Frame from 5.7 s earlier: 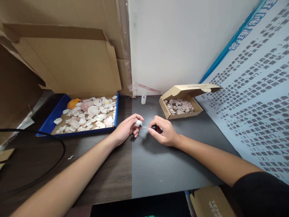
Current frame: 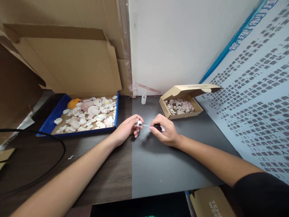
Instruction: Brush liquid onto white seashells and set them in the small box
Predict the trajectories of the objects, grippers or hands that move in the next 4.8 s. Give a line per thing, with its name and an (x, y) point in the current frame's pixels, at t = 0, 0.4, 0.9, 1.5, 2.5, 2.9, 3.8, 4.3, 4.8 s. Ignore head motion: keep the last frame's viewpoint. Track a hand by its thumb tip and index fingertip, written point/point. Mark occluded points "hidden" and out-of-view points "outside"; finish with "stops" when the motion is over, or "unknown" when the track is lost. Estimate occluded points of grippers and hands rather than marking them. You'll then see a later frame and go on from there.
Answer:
right hand: (149, 128)/(150, 129) (148, 129)/(149, 129) (148, 129)/(149, 130) (149, 128)/(150, 128) (151, 127)/(152, 129) (151, 127)/(152, 128) (151, 130)/(152, 134) (152, 129)/(154, 134) (154, 132)/(154, 134)

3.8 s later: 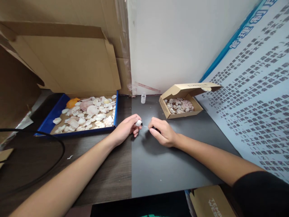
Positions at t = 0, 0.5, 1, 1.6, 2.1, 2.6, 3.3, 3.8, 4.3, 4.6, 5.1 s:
right hand: (151, 129)/(152, 133) (151, 128)/(153, 133) (154, 131)/(154, 133) (154, 133)/(152, 134) (154, 132)/(154, 134) (152, 132)/(152, 135) (150, 136)/(152, 137) stops

